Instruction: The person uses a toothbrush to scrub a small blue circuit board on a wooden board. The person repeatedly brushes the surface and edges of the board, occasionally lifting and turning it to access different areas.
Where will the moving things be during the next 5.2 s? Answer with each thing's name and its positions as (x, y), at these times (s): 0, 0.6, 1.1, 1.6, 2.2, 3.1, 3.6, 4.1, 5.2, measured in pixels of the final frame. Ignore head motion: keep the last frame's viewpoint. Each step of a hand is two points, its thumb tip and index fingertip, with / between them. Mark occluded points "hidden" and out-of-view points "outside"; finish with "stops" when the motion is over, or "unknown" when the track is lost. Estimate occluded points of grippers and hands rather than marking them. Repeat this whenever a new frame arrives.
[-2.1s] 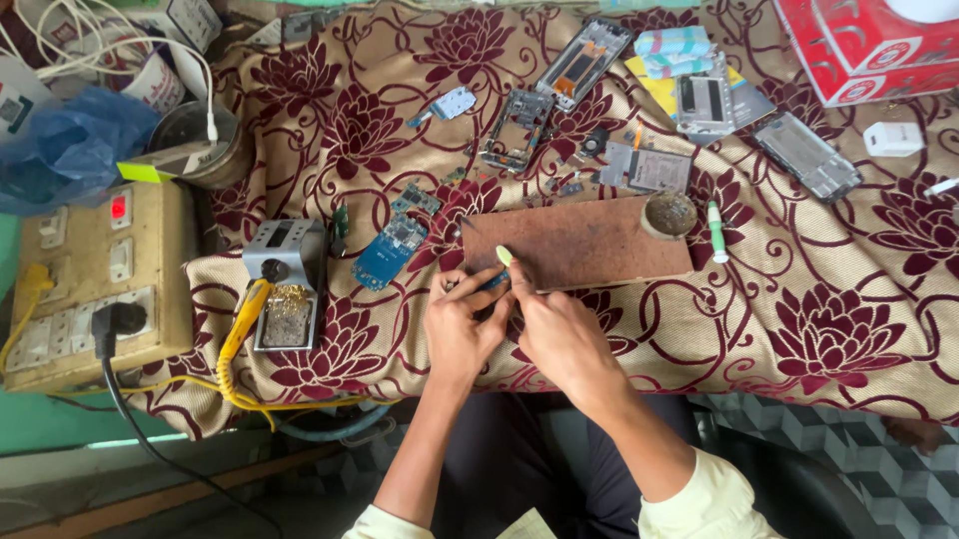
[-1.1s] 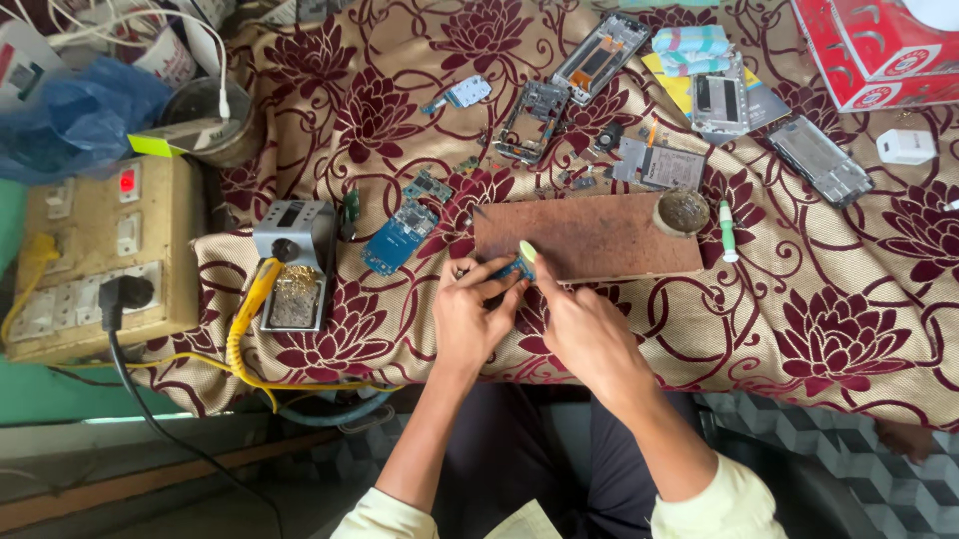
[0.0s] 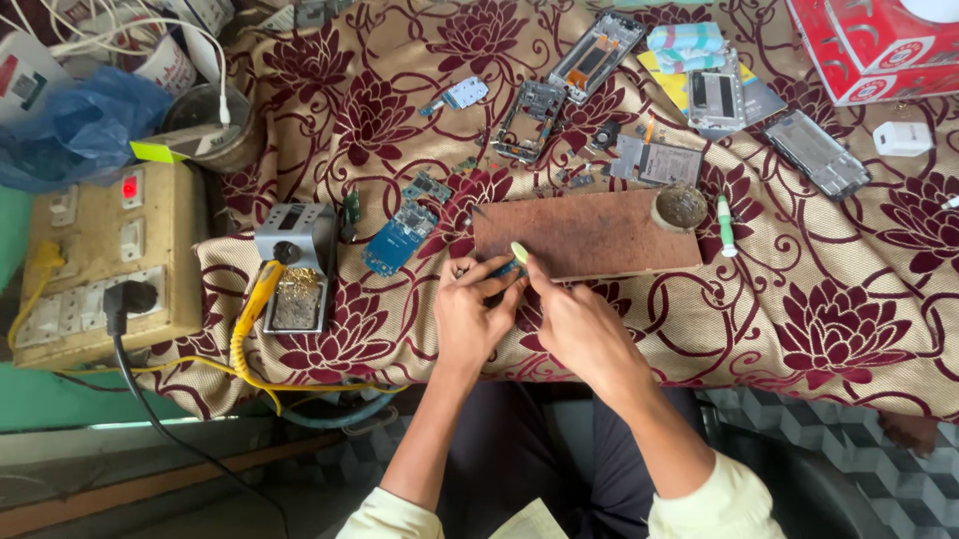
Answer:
yellow-green toothbrush: (526, 264) (520, 251) (523, 251) (530, 251) (622, 259) (637, 255) (632, 248) (638, 249) (599, 281)
small blue circuit board: (506, 269) (505, 268) (508, 269) (514, 266) (525, 267) (591, 246) (585, 251) stops
left hand: (520, 286)/(516, 271) (519, 288)/(515, 269) (523, 287)/(518, 269) (523, 284)/(517, 269) (523, 268)/(521, 255) (564, 267)/(559, 233) (575, 272)/(565, 240) (562, 261)/(566, 243) (571, 275)/(561, 252)
right hand: (553, 322)/(535, 258) (544, 305)/(528, 239) (545, 309)/(533, 241) (550, 308)/(538, 243) (593, 270)/(600, 269) (615, 258)/(606, 250) (611, 253)/(601, 250) (613, 255)/(603, 251) (607, 300)/(605, 259)

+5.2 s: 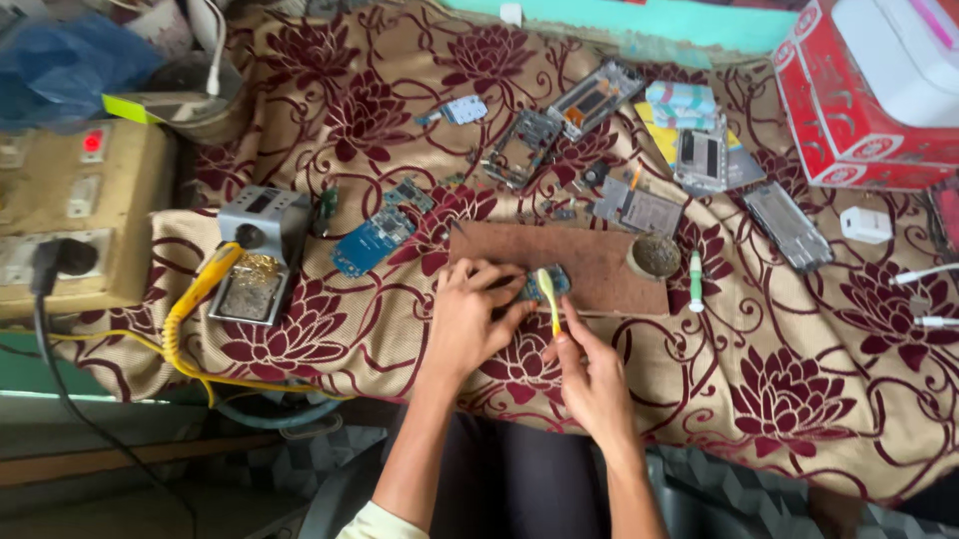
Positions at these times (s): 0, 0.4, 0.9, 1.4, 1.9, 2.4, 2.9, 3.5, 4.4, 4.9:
yellow-green toothbrush: (554, 316) (541, 297) (541, 300) (539, 288) (539, 288) (540, 286) (536, 283) (538, 292) (534, 275) (533, 281)
right hand: (560, 335)/(563, 295) (560, 335)/(551, 300) (556, 339)/(546, 296) (559, 341)/(555, 299) (558, 349)/(552, 293) (561, 339)/(554, 282) (564, 340)/(555, 291) (555, 342)/(550, 294) (555, 326)/(552, 279) (548, 330)/(545, 281)

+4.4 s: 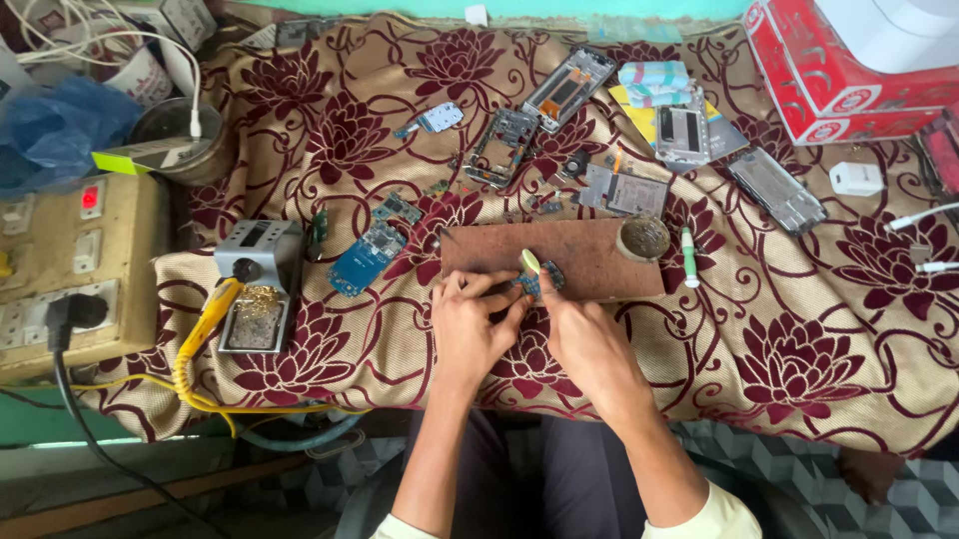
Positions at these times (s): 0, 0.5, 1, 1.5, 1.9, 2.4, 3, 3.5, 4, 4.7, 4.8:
yellow-green toothbrush: (536, 273) (536, 279) (542, 278) (543, 282) (552, 305) (549, 309) (546, 299) (551, 288) (530, 273) (532, 289) (545, 307)
right hand: (563, 321)/(555, 274) (555, 325)/(548, 277) (566, 330)/(557, 279) (568, 337)/(554, 277) (569, 358)/(560, 307) (566, 355)/(554, 303) (570, 344)/(557, 298) (569, 334)/(558, 285) (553, 326)/(542, 272) (557, 339)/(542, 289) (570, 350)/(558, 309)

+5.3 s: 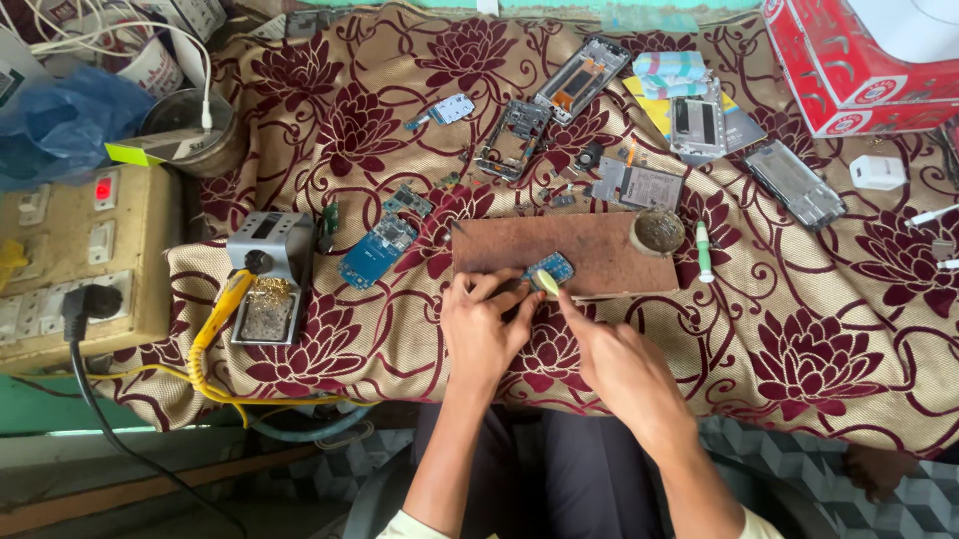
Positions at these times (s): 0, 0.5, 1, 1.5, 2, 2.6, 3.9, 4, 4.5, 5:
yellow-green toothbrush: (554, 292) (555, 277) (543, 267) (545, 277) (545, 269) (559, 272) (605, 296) (604, 297) (606, 308) (597, 305)
small blue circuit board: (548, 273) (551, 277) (550, 276) (550, 272) (548, 273) (544, 275) (533, 278) (523, 278) (494, 266) (518, 277)
left hand: (537, 298)/(524, 285) (536, 300)/(524, 289) (542, 302)/(524, 290) (538, 297)/(526, 282) (538, 299)/(527, 284) (537, 298)/(527, 284) (522, 300)/(544, 268) (522, 296)/(517, 268) (513, 280)/(465, 248) (515, 293)/(513, 279)
right hand: (584, 336)/(570, 293) (581, 321)/(565, 279) (569, 320)/(560, 271) (571, 331)/(557, 276) (570, 314)/(556, 265) (581, 315)/(567, 267) (607, 322)/(608, 284) (607, 319)/(608, 288) (607, 328)/(606, 295) (597, 333)/(598, 288)

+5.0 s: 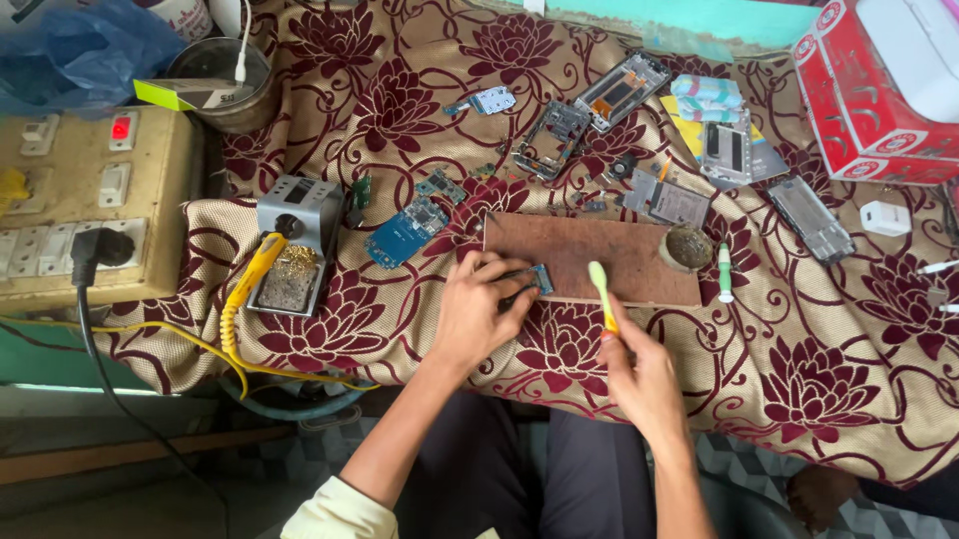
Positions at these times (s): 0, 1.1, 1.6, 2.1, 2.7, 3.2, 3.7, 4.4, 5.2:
yellow-green toothbrush: (608, 314) (559, 269) (559, 285) (568, 295) (569, 300) (559, 287) (550, 283) (554, 292) (543, 278)
right hand: (606, 342)/(610, 298) (577, 315)/(568, 268) (576, 319)/(567, 287) (583, 319)/(568, 294) (585, 325)/(568, 307) (583, 321)/(572, 322) (575, 318)/(561, 289) (577, 333)/(560, 295) (564, 318)/(549, 280)

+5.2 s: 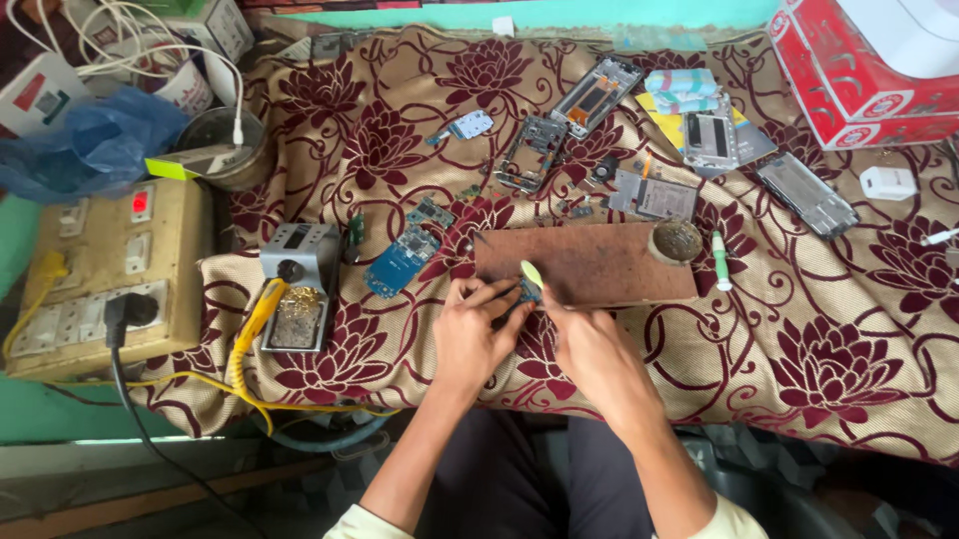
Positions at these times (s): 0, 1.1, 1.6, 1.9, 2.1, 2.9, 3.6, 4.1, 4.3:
yellow-green toothbrush: (541, 287) (577, 299) (572, 304) (581, 299) (583, 303) (581, 309) (579, 304) (582, 312) (577, 312)
small blue circuit board: (527, 290) (524, 304) (526, 316) (533, 325) (533, 327) stops
left hand: (528, 309)/(518, 293) (530, 323)/(526, 294) (531, 328)/(532, 302) (540, 348)/(536, 309) (539, 346)/(534, 311) (535, 350)/(535, 314) (538, 355)/(536, 320) (540, 351)/(530, 312) (540, 350)/(527, 317)
right hand: (565, 326)/(548, 289) (554, 310)/(565, 316) (545, 320)/(545, 308) (558, 313)/(552, 316) (562, 318)/(553, 314) (560, 334)/(554, 327) (553, 311)/(562, 331) (558, 336)/(546, 330) (555, 330)/(550, 329)

